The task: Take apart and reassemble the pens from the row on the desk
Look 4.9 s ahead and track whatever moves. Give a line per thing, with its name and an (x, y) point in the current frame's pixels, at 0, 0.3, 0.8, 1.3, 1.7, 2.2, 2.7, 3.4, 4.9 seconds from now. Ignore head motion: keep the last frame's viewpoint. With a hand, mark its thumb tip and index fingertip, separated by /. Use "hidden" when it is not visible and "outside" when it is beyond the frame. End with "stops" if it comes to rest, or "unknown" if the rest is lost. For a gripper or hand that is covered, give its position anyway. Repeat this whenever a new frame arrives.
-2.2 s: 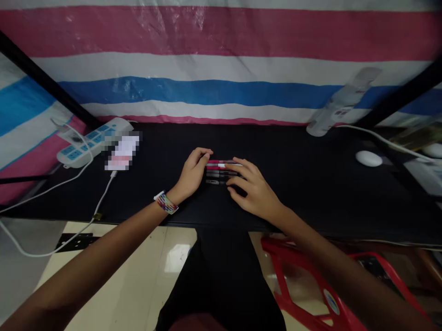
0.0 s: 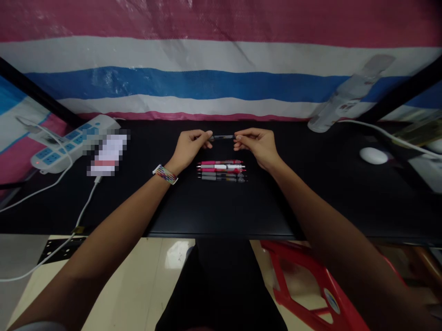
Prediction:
grey-grip black pen: (221, 137) (223, 136) (223, 136) (223, 133) (232, 130) (233, 130) (235, 129) (225, 135) (224, 136)
left hand: (214, 130)/(211, 140) (208, 123)/(208, 142) (211, 127)/(205, 137) (207, 124)/(201, 139) (201, 128)/(200, 131) (200, 130)/(198, 127) (199, 130)/(197, 126) (211, 129)/(206, 141) (213, 139)/(211, 136)
right hand: (231, 135)/(235, 134) (235, 134)/(238, 132) (237, 133)/(240, 133) (239, 132)/(242, 131) (246, 129)/(248, 129) (247, 129)/(249, 128) (251, 130)/(252, 128) (239, 135)/(241, 133) (236, 133)/(240, 134)

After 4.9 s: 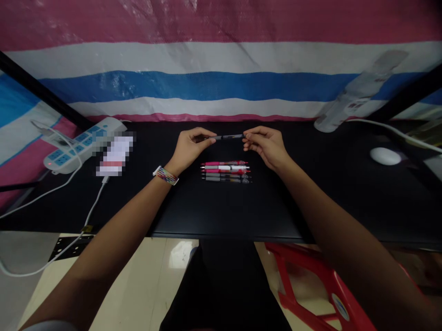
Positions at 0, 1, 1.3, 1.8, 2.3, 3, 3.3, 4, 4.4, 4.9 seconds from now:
grey-grip black pen: (228, 137) (228, 132) (230, 129) (229, 129) (229, 128) (230, 129) (228, 128) (228, 145) (227, 158) (227, 160)
left hand: (217, 140)/(215, 136) (220, 137)/(216, 131) (220, 137)/(215, 131) (217, 135)/(214, 129) (217, 135)/(213, 129) (216, 135)/(213, 129) (216, 134)/(212, 129) (219, 144)/(217, 144) (217, 158)/(217, 157) (213, 159)/(216, 159)
right hand: (241, 134)/(245, 134) (252, 129)/(247, 123) (249, 131)/(244, 122) (252, 124)/(246, 123) (253, 123)/(247, 122) (246, 130)/(245, 123) (245, 129)/(244, 125) (238, 144)/(240, 142) (241, 158)/(237, 159) (242, 159)/(238, 161)

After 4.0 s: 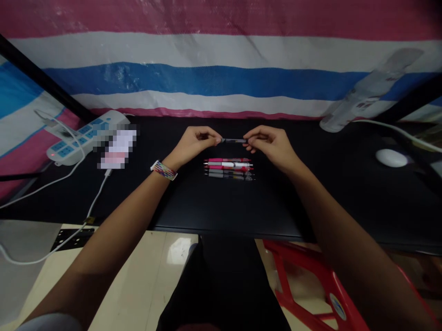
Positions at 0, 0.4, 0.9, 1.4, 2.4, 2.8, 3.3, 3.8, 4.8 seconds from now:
grey-grip black pen: (233, 141) (231, 154) stops
grey-grip black pen: (229, 177) (229, 177) (229, 177) (229, 177) (226, 182) (235, 152) (233, 135) (230, 135) (230, 132)
left hand: (223, 140)/(221, 140) (220, 154)/(220, 153) (216, 155)/(219, 156) (218, 152)/(220, 155) (218, 136)/(221, 146) (232, 144)/(229, 148) (222, 137)/(218, 134) (218, 125)/(212, 137) (221, 126)/(214, 136)
right hand: (243, 141)/(245, 138) (244, 155)/(240, 156) (245, 157)/(241, 158) (242, 156)/(239, 157) (226, 183)/(231, 185) (238, 157)/(240, 157) (248, 132)/(248, 133) (242, 133)/(243, 132) (242, 133)/(243, 130)

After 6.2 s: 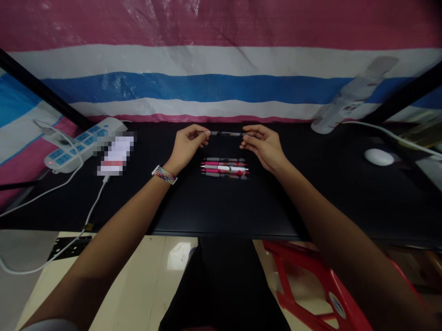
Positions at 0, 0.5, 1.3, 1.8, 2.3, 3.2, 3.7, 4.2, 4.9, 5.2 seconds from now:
grey-grip black pen: (226, 134) (233, 131) (238, 130) (239, 129) (225, 135) (225, 134) (226, 138) (226, 133) stops
left hand: (209, 133)/(208, 134) (204, 132)/(206, 127) (204, 125)/(202, 134) (205, 124)/(201, 132) (211, 125)/(205, 141) (216, 138)/(209, 123) (216, 140)/(213, 136) (216, 137)/(212, 132) stops
right hand: (239, 137)/(243, 130) (247, 133)/(250, 129) (255, 132)/(255, 128) (255, 131)/(256, 128) (243, 137)/(244, 133) (242, 136)/(243, 134) (242, 138)/(242, 136) (249, 130)/(242, 126) (252, 124)/(242, 125) (248, 125)/(242, 127)

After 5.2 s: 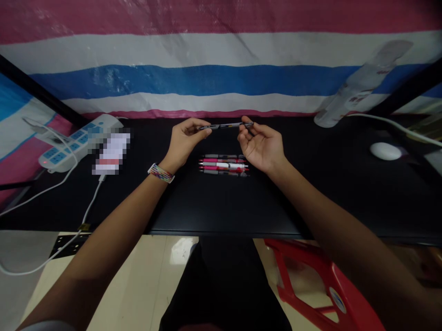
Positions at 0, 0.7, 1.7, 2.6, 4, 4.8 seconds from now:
grey-grip black pen: (224, 126) (224, 127) (224, 126) (225, 126) (225, 151) (225, 155)
left hand: (214, 130)/(209, 126) (213, 131)/(209, 127) (213, 131)/(209, 127) (213, 131)/(208, 126) (217, 147)/(215, 147) (213, 150)/(216, 152)
right hand: (247, 119)/(241, 121) (249, 119)/(243, 120) (250, 118)/(246, 116) (251, 117)/(245, 115) (239, 148)/(236, 149) (237, 153)/(235, 155)

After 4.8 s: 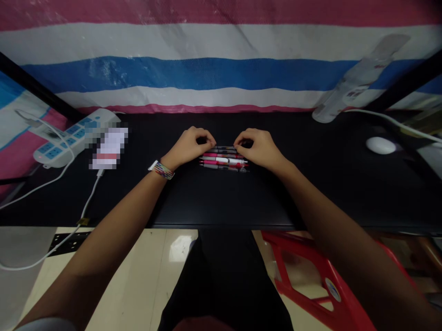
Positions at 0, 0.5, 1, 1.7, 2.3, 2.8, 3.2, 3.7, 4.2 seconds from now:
grey-grip black pen: (224, 168) (224, 168) (224, 168) (221, 168) (224, 161) (224, 128) (223, 127) (223, 127) (222, 123)
left hand: (213, 145)/(215, 147) (209, 130)/(214, 135) (215, 134)/(221, 140) (213, 132)/(218, 138) (215, 120)/(220, 134) (216, 130)/(216, 128) (215, 127)/(213, 133) (214, 117)/(209, 136) (215, 122)/(208, 123)
right hand: (236, 148)/(234, 150) (239, 139)/(236, 135) (233, 142)/(228, 142) (224, 168)/(220, 174) (226, 162)/(224, 164) (238, 121)/(239, 125) (234, 124)/(239, 126) (234, 121)/(239, 123) (237, 120)/(242, 122)

